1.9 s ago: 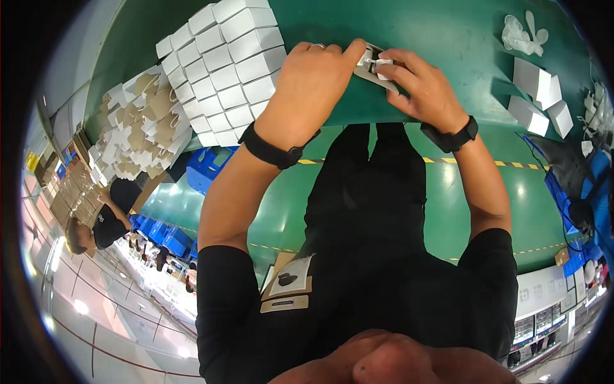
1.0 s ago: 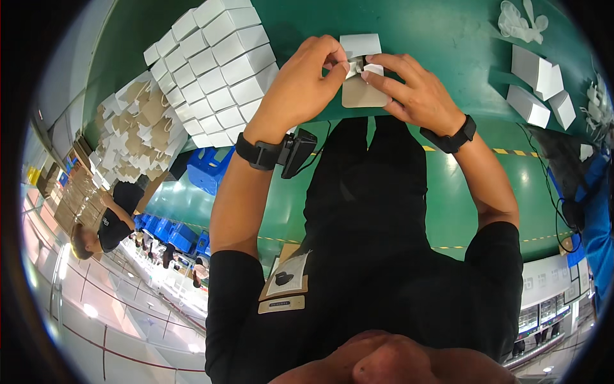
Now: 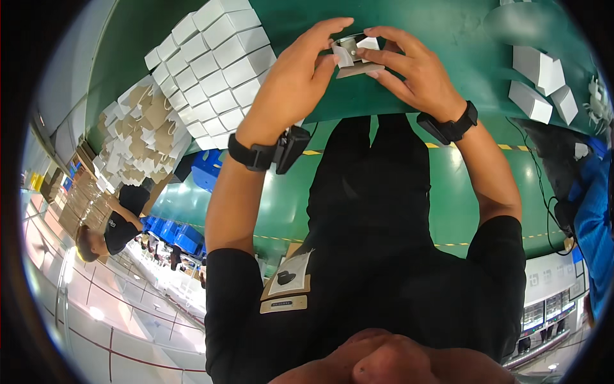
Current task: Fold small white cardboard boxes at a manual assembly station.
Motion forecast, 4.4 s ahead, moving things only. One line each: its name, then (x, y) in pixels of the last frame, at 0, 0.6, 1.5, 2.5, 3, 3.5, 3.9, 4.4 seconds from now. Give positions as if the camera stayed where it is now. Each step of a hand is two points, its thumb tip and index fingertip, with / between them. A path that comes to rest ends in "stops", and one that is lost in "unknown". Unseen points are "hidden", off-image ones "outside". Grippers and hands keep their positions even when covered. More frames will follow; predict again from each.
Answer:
small white cardboard box: (356, 56) (349, 54) (359, 55) outside outside outside outside hidden
block of closed white boxes: (211, 75) (211, 75) (211, 75) (211, 75) (211, 75) (232, 72) (226, 81) (236, 76)
left hand: (338, 62)/(348, 43) (353, 62)/(352, 48) (351, 50)/(350, 40) (289, 123)/(293, 117) (256, 141)/(274, 129) (217, 138)/(241, 117) (219, 140)/(238, 119) (222, 128)/(241, 115)
right hand: (381, 72)/(365, 54) (377, 59)/(366, 43) (379, 46)/(374, 39) outside outside (170, 44)/(174, 14) (164, 49)/(168, 14) (186, 57)/(179, 24)

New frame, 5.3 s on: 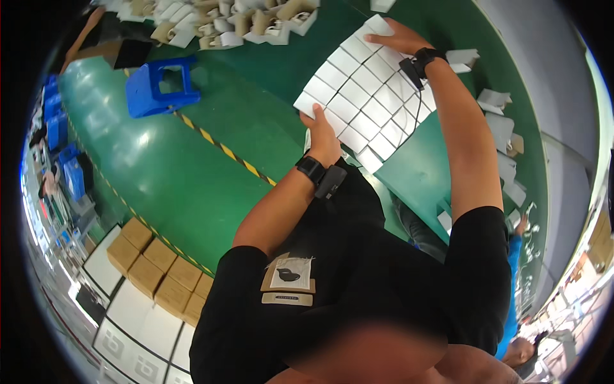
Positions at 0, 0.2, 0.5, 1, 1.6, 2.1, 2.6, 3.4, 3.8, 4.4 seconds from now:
small white cardboard box: hidden hidden hidden (448, 105) (383, 134) (350, 8) (356, 9) stops
block of closed white boxes: (366, 94) (368, 91) (366, 90) (382, 92) stops
small white cardboard box: hidden hidden hidden hidden hidden (320, 24) hidden hidden (302, 62) (289, 72)
left hand: (318, 105)/(305, 109) (316, 106)/(303, 112) (301, 112)/(297, 115) (350, 132)/(359, 135) (270, 123)/(273, 125) (279, 62)/(284, 57) (267, 33)/(264, 42) (282, 56)/(289, 38) (289, 72)/(298, 50) (277, 80)/(293, 53)
right hand: (365, 39)/(382, 18) (367, 37)/(385, 17) (414, 29)/(415, 18) (439, 110)/(449, 93) (390, 151)/(410, 116) (362, 24)/(376, 11) (283, 18)/(291, 15) (312, 41)/(312, 39) (306, 69)/(315, 57) (282, 88)/(288, 74)

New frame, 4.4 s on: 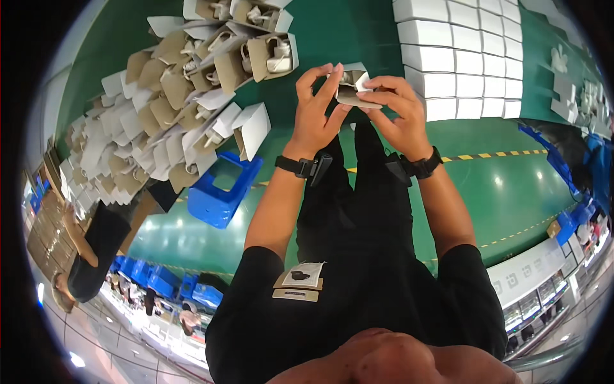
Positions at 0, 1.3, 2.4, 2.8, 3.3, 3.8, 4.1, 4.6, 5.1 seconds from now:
small white cardboard box: (353, 86) (349, 88) (346, 84) (350, 84) (368, 16) outside outside outside hidden
small white cardboard box: (274, 56) (274, 56) (274, 56) (274, 56) (274, 56) (274, 56) (274, 56) (293, 79) (335, 89)
left hand: (350, 104)/(338, 65) (344, 102)/(343, 82) (339, 87)/(338, 72) (337, 73)/(333, 68) (350, 14)/(342, 9) outside (358, 112)/(354, 96) (312, 123)/(304, 110) (333, 108)/(315, 82)
right hand: (367, 109)/(362, 92) (369, 103)/(362, 85) (361, 88)/(359, 75) (356, 79)/(357, 75) (385, 60)/(392, 39) outside (301, 81)/(290, 61) (329, 87)/(317, 85) (365, 100)/(354, 92)

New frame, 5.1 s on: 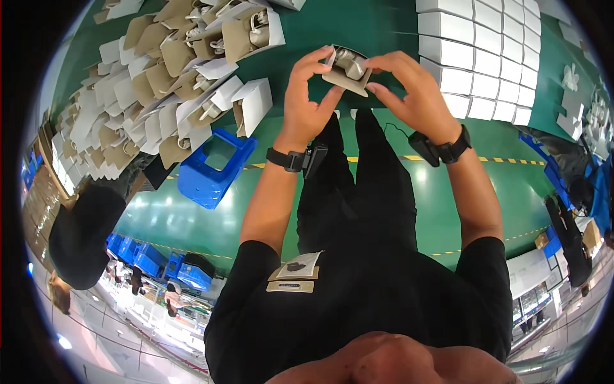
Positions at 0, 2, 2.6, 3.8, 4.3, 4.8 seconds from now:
small white cardboard box: (347, 69) (351, 73) (354, 78) (357, 75) (386, 7) outside
left hand: (342, 89)/(327, 59) (347, 87)/(343, 57) (340, 74)/(346, 64) (336, 68)/(335, 58) (379, 14)/outside (355, 50)/(350, 31)
right hand: (377, 85)/(368, 74) (362, 83)/(363, 63) (369, 77)/(366, 67) (353, 77)/(359, 65) (411, 55)/(411, 41) outside

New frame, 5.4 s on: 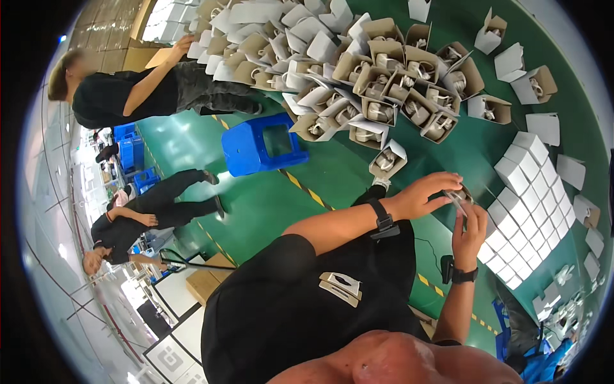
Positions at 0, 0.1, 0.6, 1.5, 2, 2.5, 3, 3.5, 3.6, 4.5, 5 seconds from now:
small white cardboard box: (459, 198) (457, 196) (457, 197) (457, 195) (451, 198) (454, 194) (450, 186) (461, 191) (457, 187) (469, 190) (470, 198)
left hand: (447, 201)/(459, 187) (444, 204)/(457, 192) (445, 203)/(459, 196) (438, 197)/(460, 192) (436, 198)/(454, 191) (440, 195)/(454, 189) (439, 193)/(452, 186) (446, 192)/(461, 189) (439, 190)/(456, 188) (456, 201)/(467, 197) (456, 205)/(465, 202)
right hand: (459, 214)/(463, 205) (459, 213)/(466, 204) (458, 213)/(466, 196) (464, 205)/(467, 195) (462, 200)/(462, 194) (460, 198)/(456, 193) (452, 188)/(455, 186) (467, 205)/(472, 198) (463, 199)/(468, 195) (477, 189)/(485, 190) (476, 199)/(485, 199)

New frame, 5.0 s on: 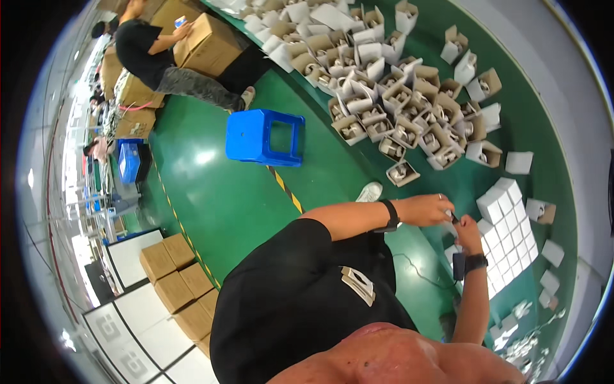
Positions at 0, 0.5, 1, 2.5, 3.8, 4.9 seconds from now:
small white cardboard box: (453, 221) (438, 215) (436, 221) (437, 220) (438, 221) (432, 212)
left hand: (442, 223)/(449, 223) (429, 220)/(441, 218) (423, 219)/(439, 218) (430, 218)/(439, 212) (430, 229)/(445, 211) (430, 197)/(433, 195)
right hand: (455, 226)/(463, 227) (449, 228)/(449, 230) (444, 233)/(447, 225) (437, 226)/(441, 221) (438, 231)/(445, 221) (436, 218)/(438, 215)

